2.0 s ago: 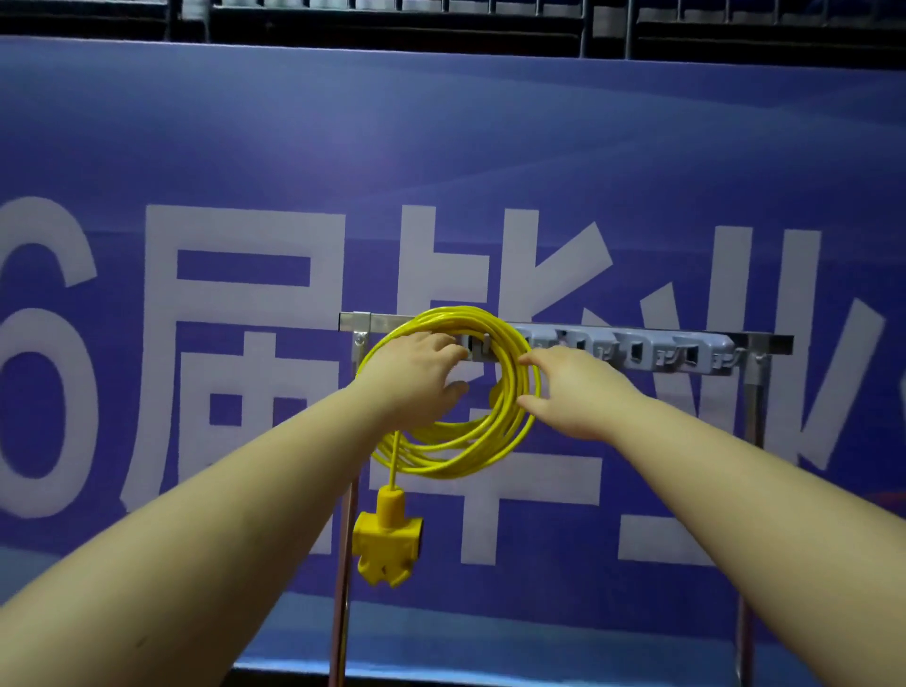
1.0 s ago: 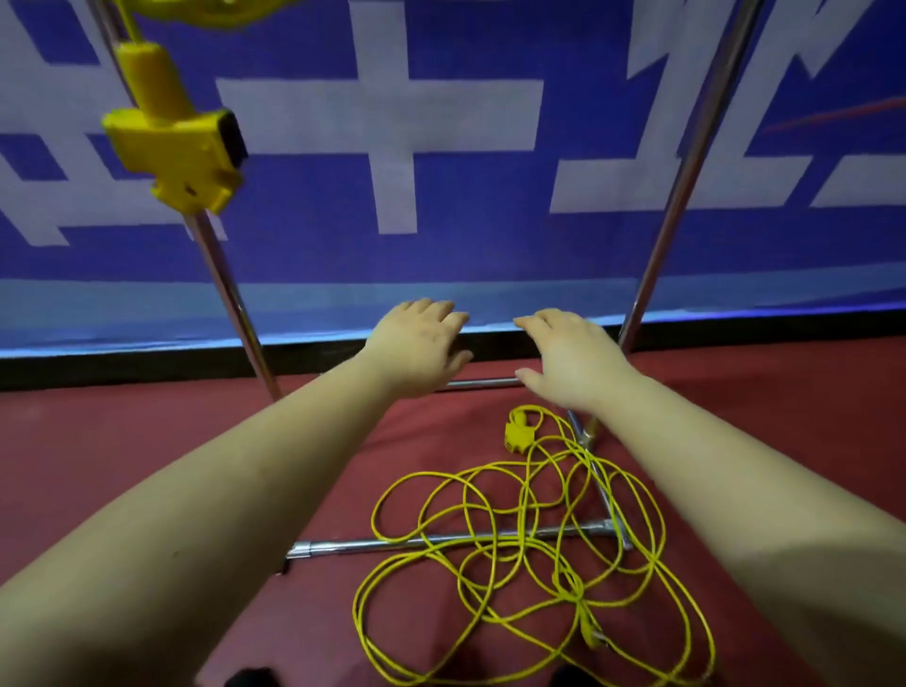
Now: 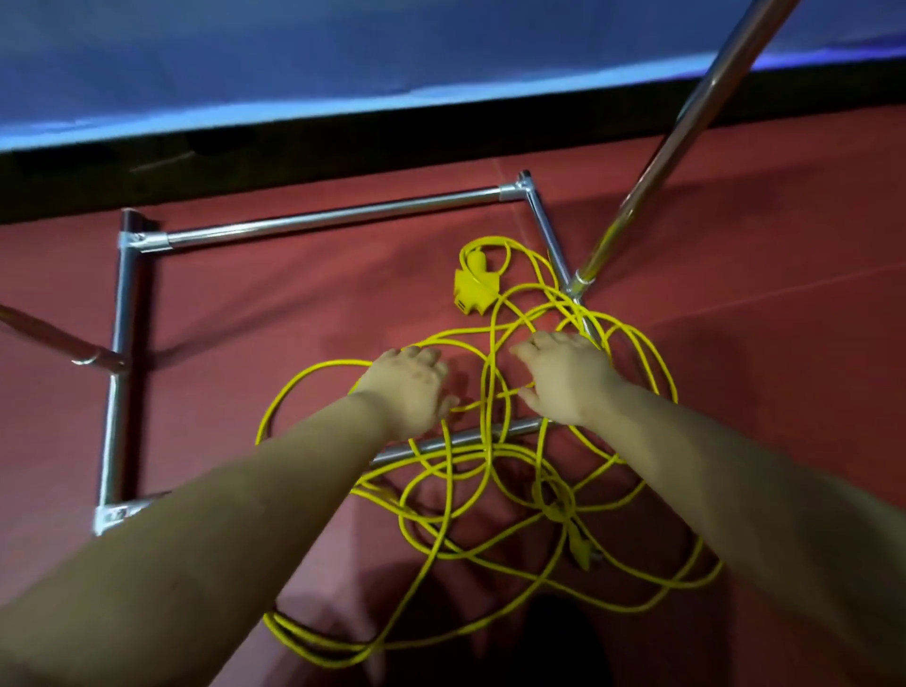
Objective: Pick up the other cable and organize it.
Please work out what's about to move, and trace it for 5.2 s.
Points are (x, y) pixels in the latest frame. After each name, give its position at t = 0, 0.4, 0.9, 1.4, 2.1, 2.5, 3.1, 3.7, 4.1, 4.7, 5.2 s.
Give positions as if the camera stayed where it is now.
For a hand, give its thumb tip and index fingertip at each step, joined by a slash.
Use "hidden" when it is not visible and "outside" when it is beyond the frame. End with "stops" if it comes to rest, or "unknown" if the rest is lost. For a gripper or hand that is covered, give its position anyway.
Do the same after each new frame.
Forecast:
loose yellow extension cable: (484, 453) (484, 453) (532, 447) (494, 526) hidden hidden hidden outside hidden outside hidden
left hand: (461, 391)/(450, 356) (518, 471)/(507, 436) (532, 462)/(525, 451) (469, 364)/(447, 391) unknown
right hand: (514, 385)/(515, 343) (551, 486)/(552, 456) (551, 449)/(552, 439) (491, 364)/(501, 341) unknown

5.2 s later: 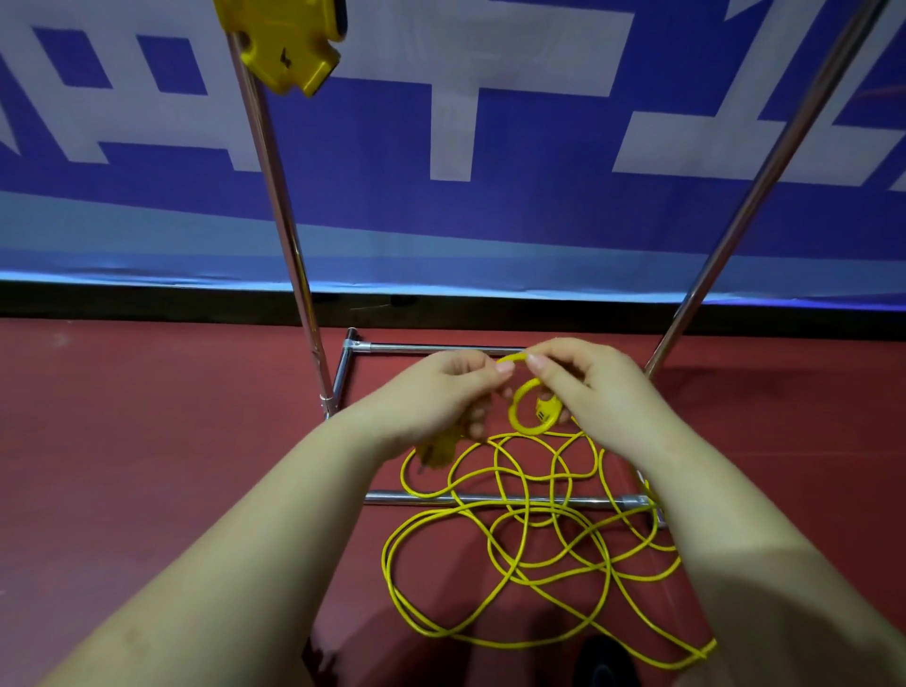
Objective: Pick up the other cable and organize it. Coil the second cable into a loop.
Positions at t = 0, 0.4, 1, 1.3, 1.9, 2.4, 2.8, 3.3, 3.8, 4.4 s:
loose yellow extension cable: (521, 507) (527, 501) (534, 506) (513, 514) (516, 517) (514, 517) (497, 525) (488, 516) (504, 515) (498, 508)
left hand: (510, 361)/(510, 394) (389, 318)/(401, 349) (391, 351)/(388, 351) (523, 422)/(532, 434) (398, 324)/(409, 313) (401, 313)/(409, 305) (495, 413)/(507, 436) (412, 331)/(434, 331) (498, 444)/(516, 449) (431, 329)/(438, 330)
right hand: (523, 357)/(516, 365) (565, 359)/(591, 388) (534, 383)/(533, 381) (532, 347)/(534, 342) (494, 448)/(491, 445) (488, 405)/(478, 396) (500, 354)/(501, 350) (463, 462)/(454, 442) (570, 322)/(568, 319) (439, 458)/(454, 435)

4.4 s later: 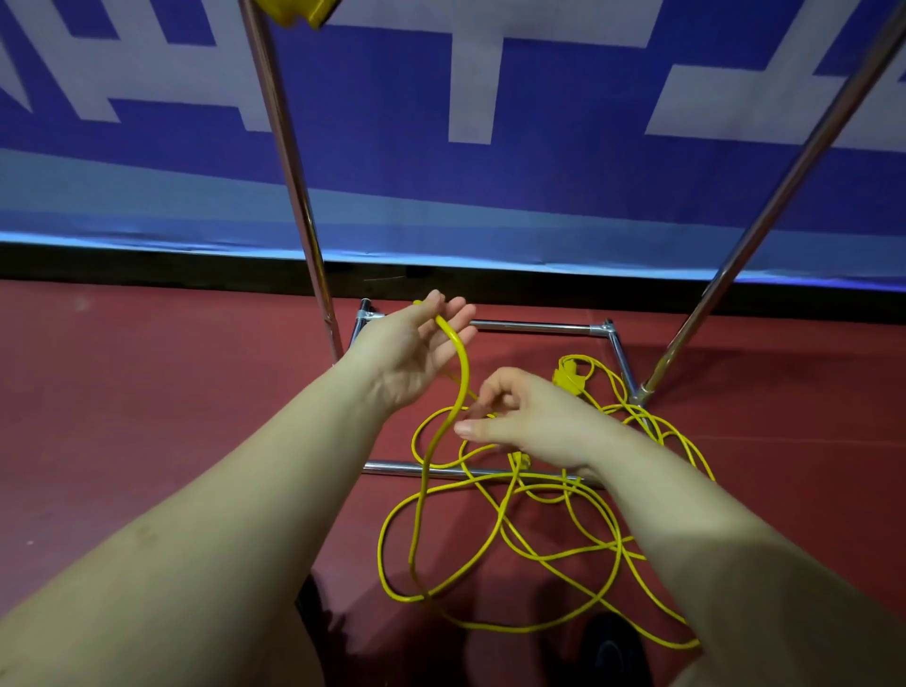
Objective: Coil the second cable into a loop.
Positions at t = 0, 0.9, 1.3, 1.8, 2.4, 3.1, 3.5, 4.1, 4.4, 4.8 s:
left hand: (445, 295)/(452, 295) (468, 311)/(474, 300) (524, 378)/(542, 384) (451, 299)/(460, 292) (490, 331)/(505, 329) (521, 375)/(541, 392) (497, 349)/(515, 344) (518, 382)/(538, 381) (505, 357)/(521, 350) (464, 302)/(473, 299)
right hand: (450, 429)/(466, 406) (488, 397)/(476, 379) (542, 319)/(547, 297) (494, 406)/(480, 390) (513, 354)/(508, 333) (551, 296)/(558, 295) (533, 322)/(531, 316) (543, 319)/(551, 303) (532, 321)/(531, 312) (497, 374)/(488, 358)

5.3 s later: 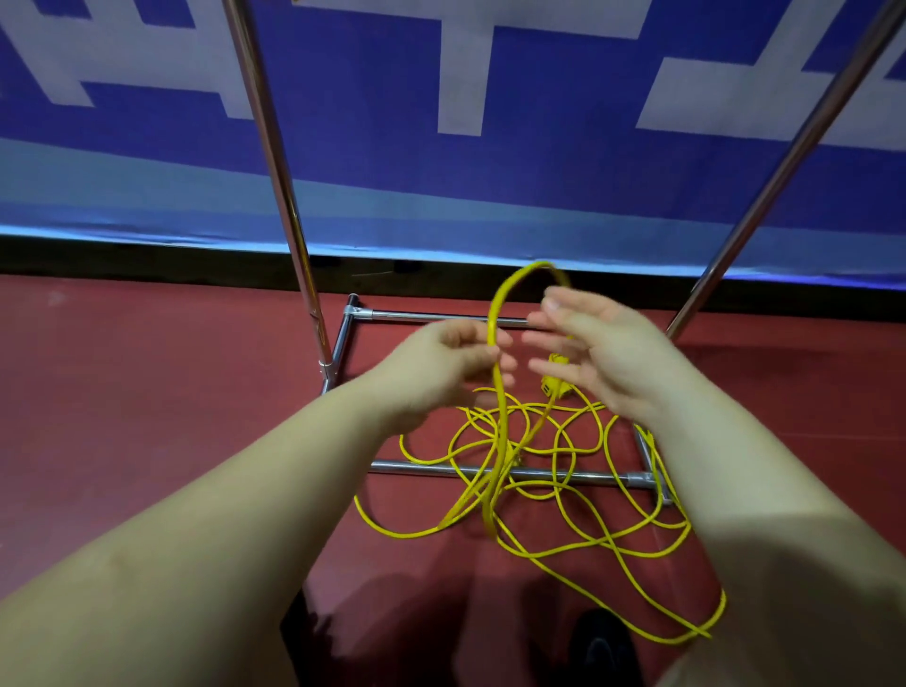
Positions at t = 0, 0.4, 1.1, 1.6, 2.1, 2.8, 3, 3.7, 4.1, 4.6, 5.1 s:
loose yellow extension cable: (501, 460) (506, 451) (497, 449) (493, 448) (485, 460) (508, 472) (508, 475) stops
left hand: (499, 350)/(516, 344) (458, 287)/(465, 272) (444, 279)/(463, 279) (518, 384)/(537, 386) (441, 281)/(457, 279) (523, 378)/(528, 386) (529, 376)/(536, 376) (518, 372)/(537, 374) (476, 301)/(483, 295) (520, 373)/(535, 358) (477, 290)/(480, 298)
right hand: (538, 303)/(535, 287) (504, 357)/(492, 340) (487, 363)/(473, 337) (551, 287)/(544, 281) (480, 381)/(472, 359) (577, 273)/(571, 269) (573, 278)/(566, 273) (565, 281)/(560, 272) (512, 346)/(501, 340) (554, 296)/(549, 277) (499, 390)/(494, 359)

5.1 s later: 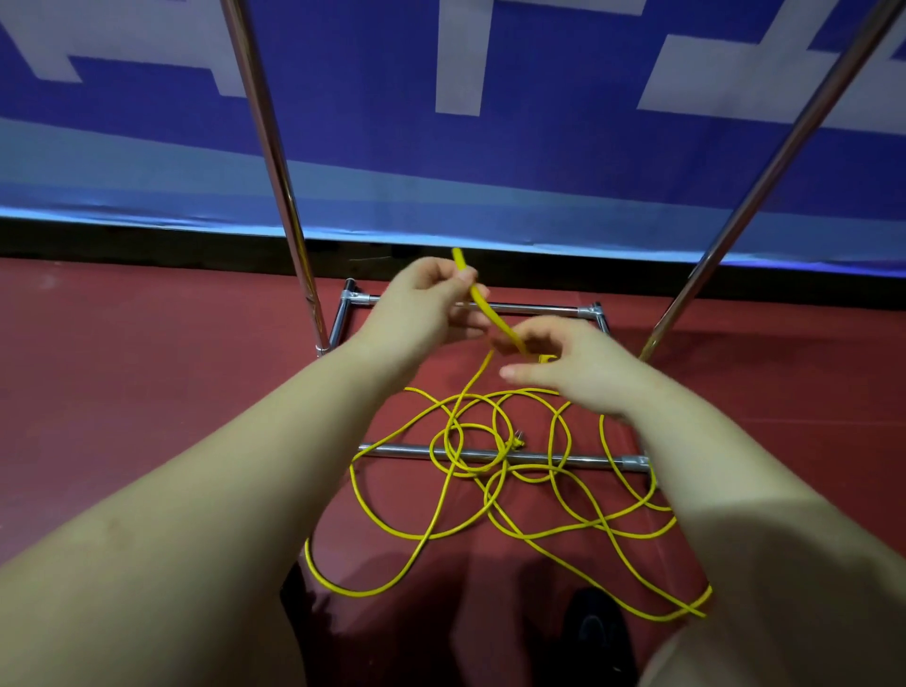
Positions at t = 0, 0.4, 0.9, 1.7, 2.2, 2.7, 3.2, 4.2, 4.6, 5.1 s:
left hand: (473, 270)/(476, 277) (493, 303)/(509, 284) (447, 263)/(465, 266) (489, 300)/(490, 294) (516, 353)/(533, 366) (423, 257)/(436, 253) (519, 367)/(540, 370) (504, 330)/(517, 327) (444, 273)/(447, 268) (499, 320)/(509, 321)
right hand: (495, 370)/(490, 340) (537, 286)/(530, 273) (479, 362)/(470, 366) (505, 331)/(498, 317) (543, 285)/(546, 266) (501, 390)/(491, 377) (559, 279)/(555, 272) (532, 301)/(527, 285) (515, 348)/(506, 337) (519, 319)/(512, 307)

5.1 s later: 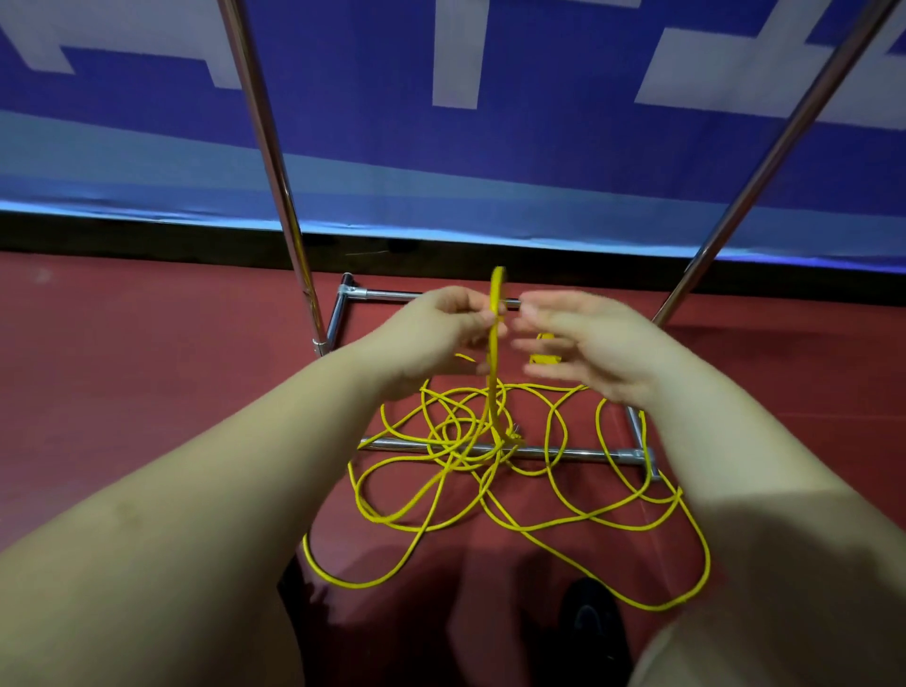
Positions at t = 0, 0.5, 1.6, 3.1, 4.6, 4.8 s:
left hand: (495, 313)/(505, 313) (492, 323)/(510, 317) (514, 348)/(532, 350) (421, 248)/(433, 250) (497, 314)/(509, 316) (458, 282)/(470, 278)
right hand: (515, 311)/(508, 300) (526, 295)/(519, 290) (552, 274)/(553, 259) (509, 358)/(504, 347) (514, 309)/(510, 314) (497, 390)/(485, 385)

